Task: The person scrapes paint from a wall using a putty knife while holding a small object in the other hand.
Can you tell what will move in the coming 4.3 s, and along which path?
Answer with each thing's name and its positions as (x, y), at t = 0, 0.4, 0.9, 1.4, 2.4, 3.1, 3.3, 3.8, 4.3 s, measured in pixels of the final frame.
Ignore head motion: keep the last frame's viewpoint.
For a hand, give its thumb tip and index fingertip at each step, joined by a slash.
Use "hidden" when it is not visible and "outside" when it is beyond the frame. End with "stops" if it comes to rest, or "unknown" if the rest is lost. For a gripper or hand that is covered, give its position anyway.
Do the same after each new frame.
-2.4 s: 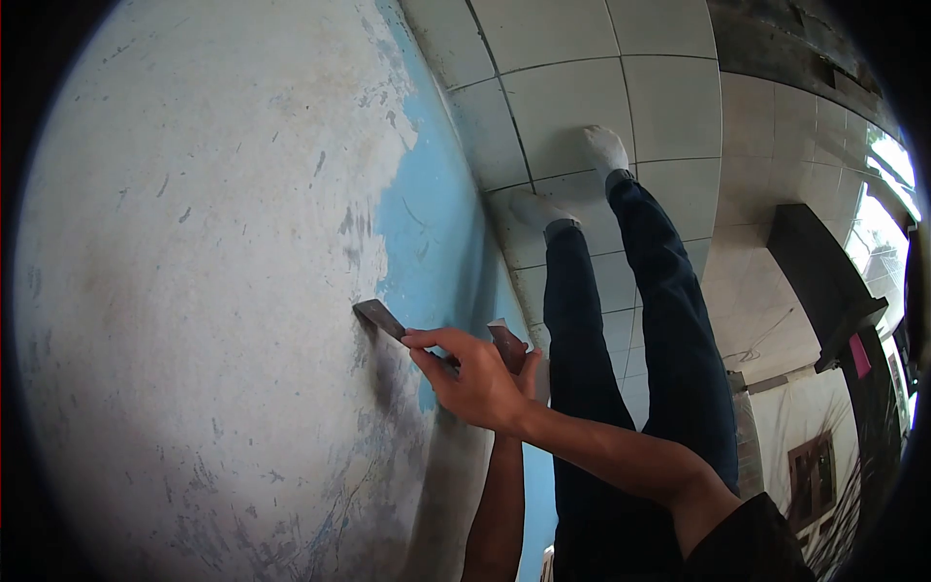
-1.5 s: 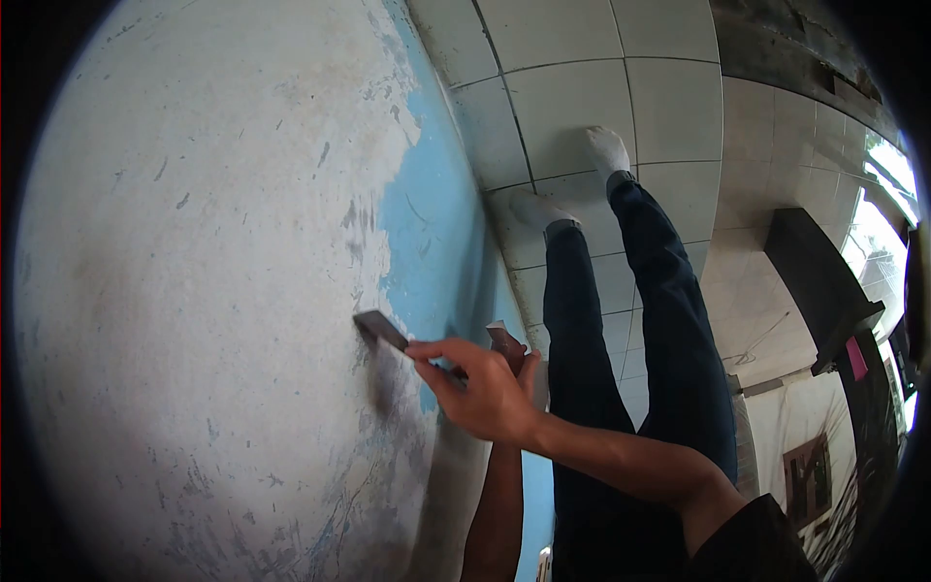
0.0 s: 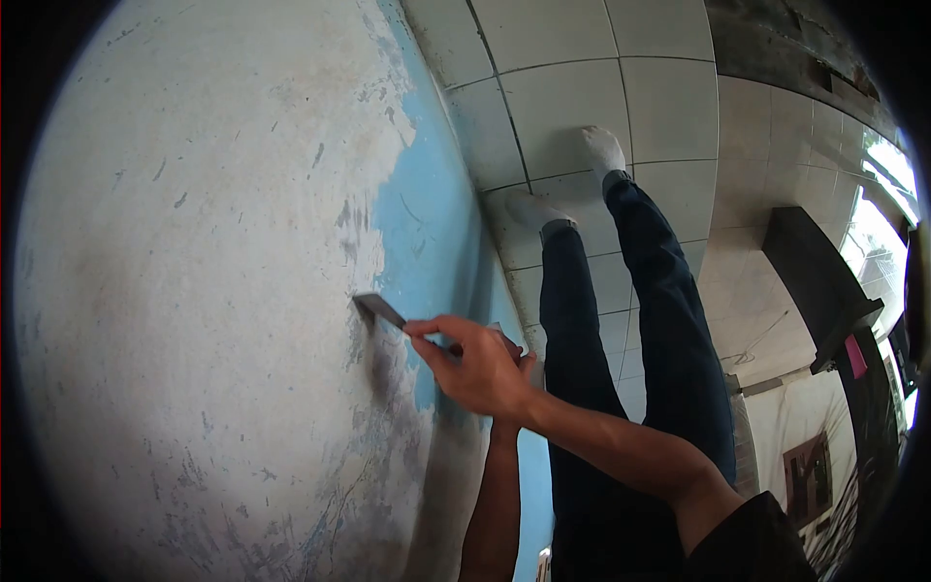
metal putty knife: (396, 319) (397, 302) (394, 303) (395, 298) (397, 325) (404, 300) (402, 311) stops
right hand: (415, 344)/(408, 324) (415, 332)/(411, 316) (414, 335)/(410, 318) (414, 322)/(408, 305) (419, 343)/(414, 328) (420, 327)/(416, 315) (421, 337)/(418, 322) stops

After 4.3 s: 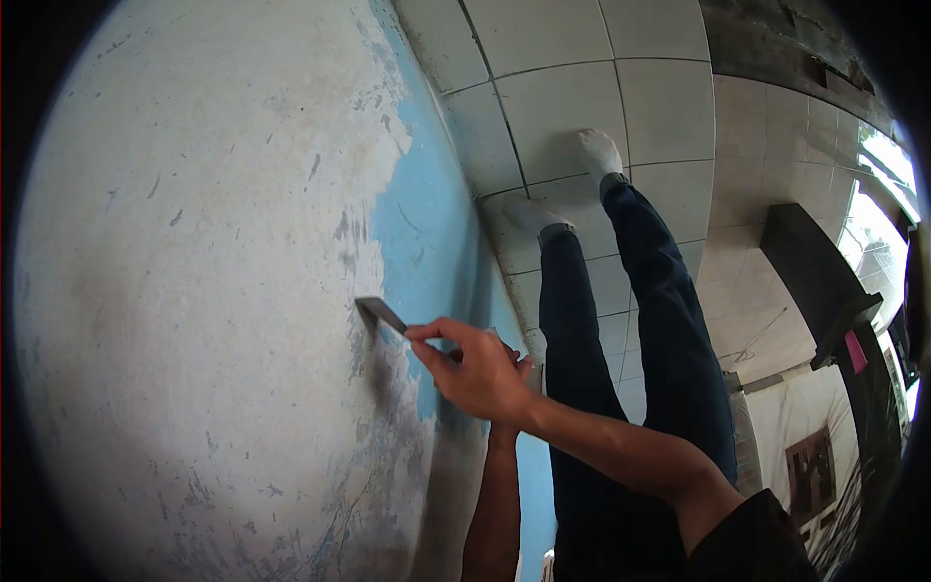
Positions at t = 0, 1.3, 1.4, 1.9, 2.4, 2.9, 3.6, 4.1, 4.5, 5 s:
metal putty knife: (397, 323) (406, 305) (404, 316) (408, 300) (407, 294) (408, 301) (407, 287) (406, 298) (405, 286) (407, 287)
folded brown sandpaper: (509, 351) (519, 354) (517, 352) (524, 365) (527, 409) (526, 410) (528, 409) (533, 413) (539, 414) (554, 425)
left hand: (521, 359)/(489, 343) (527, 363)/(496, 344) (529, 364)/(499, 343) (528, 365)/(505, 347) (526, 366)/(509, 349) (526, 363)/(508, 346) (526, 359)/(508, 343) (528, 369)/(511, 351) (540, 379)/(534, 360) (549, 394)/(546, 377)
right hand: (417, 349)/(414, 333) (422, 330)/(421, 316) (422, 339)/(420, 324) (423, 320)/(422, 310) (423, 316)/(422, 307) (426, 324)/(424, 316) (424, 315)/(422, 307) (425, 314)/(421, 303) (423, 308)/(415, 289) (426, 306)/(419, 289)

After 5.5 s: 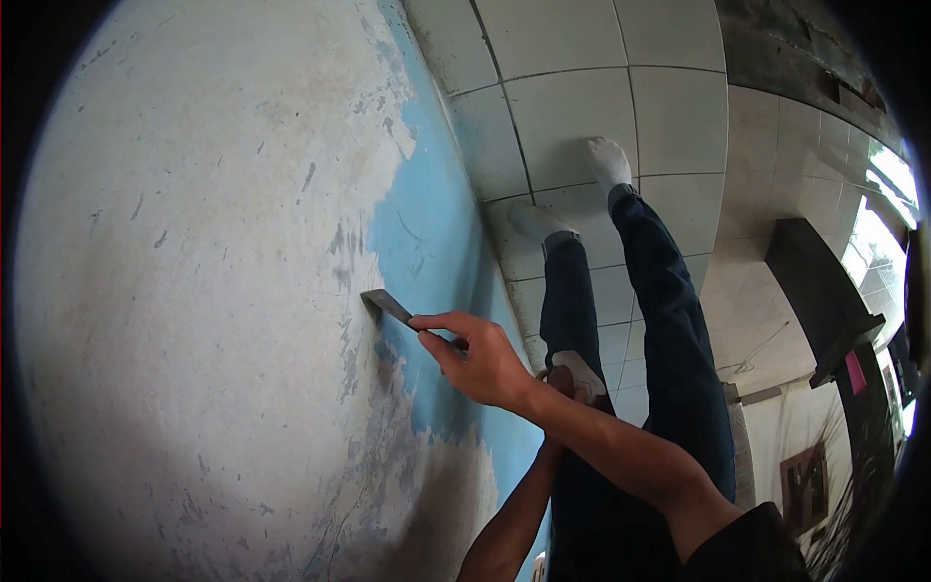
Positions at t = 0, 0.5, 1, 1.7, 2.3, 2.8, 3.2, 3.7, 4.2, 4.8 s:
metal putty knife: (403, 314) (400, 305) (403, 282) (397, 302) (397, 301) (395, 281) (395, 299) (396, 281) (397, 273) (399, 281)
right hand: (424, 334)/(416, 316) (426, 332)/(416, 318) (422, 310)/(415, 295) (421, 325)/(413, 315) (422, 329)/(413, 315) (420, 308)/(411, 295) (421, 323)/(412, 310) (420, 305)/(412, 292) (419, 302)/(411, 289) (421, 308)/(414, 297)

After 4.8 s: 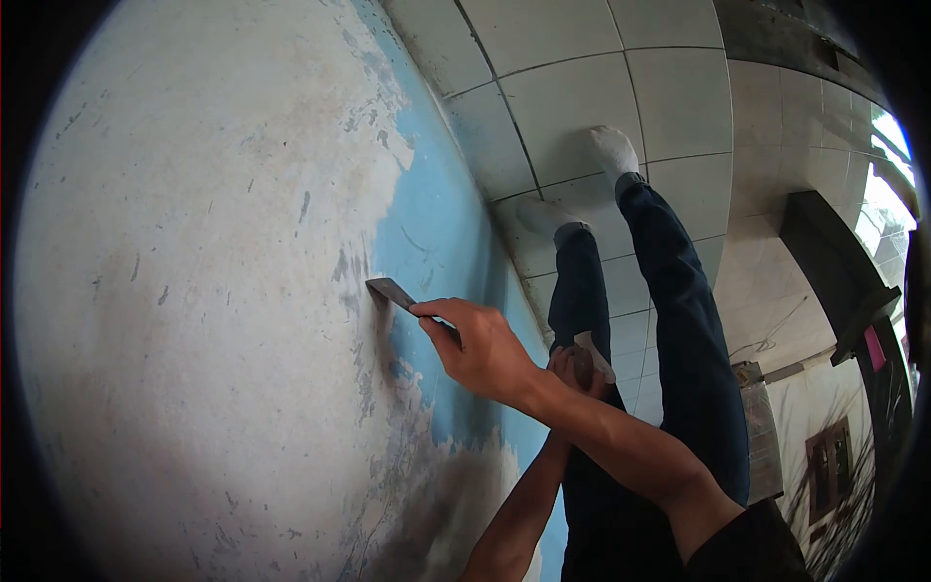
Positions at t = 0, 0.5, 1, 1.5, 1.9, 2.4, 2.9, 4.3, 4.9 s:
right hand: (431, 329)/(422, 317) (431, 330)/(425, 319) (434, 339)/(426, 329) (425, 325)/(419, 310) (429, 319)/(421, 309) (430, 324)/(422, 309) (427, 315)/(419, 300) (418, 312)/(409, 299) (420, 320)/(411, 302)

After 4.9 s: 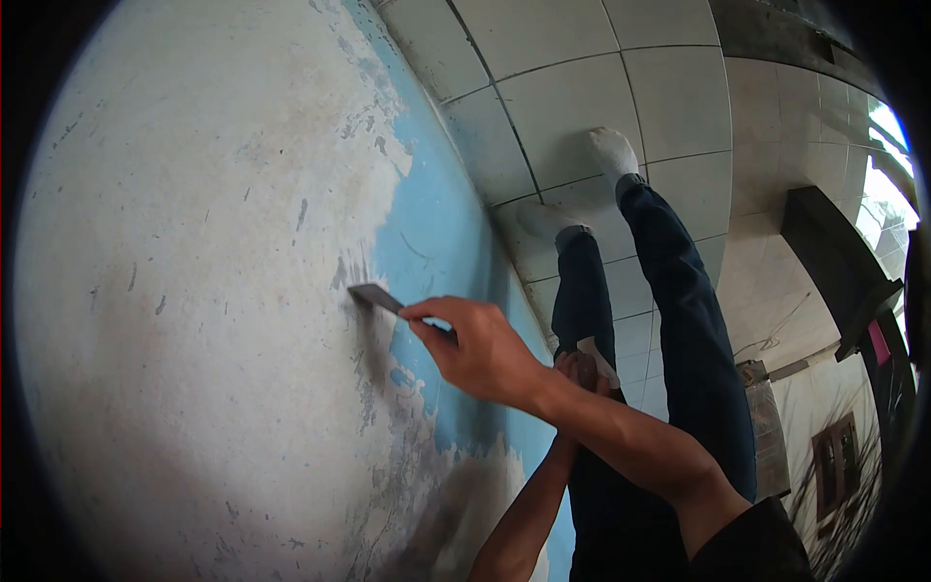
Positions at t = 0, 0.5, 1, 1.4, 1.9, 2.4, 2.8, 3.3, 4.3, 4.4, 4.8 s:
metal putty knife: (393, 306) (394, 285) (394, 281) (390, 284) (391, 262) (393, 269) (399, 280) (399, 286) (399, 306) (399, 289) (398, 292)
right hand: (420, 327)/(410, 309) (415, 314)/(406, 297) (416, 304)/(408, 289) (417, 305)/(408, 292) (414, 282)/(405, 271) (416, 287)/(406, 274) (421, 299)/(412, 286) (421, 314)/(413, 300) (425, 322)/(417, 309) (421, 306)/(414, 292) (422, 309)/(414, 293)

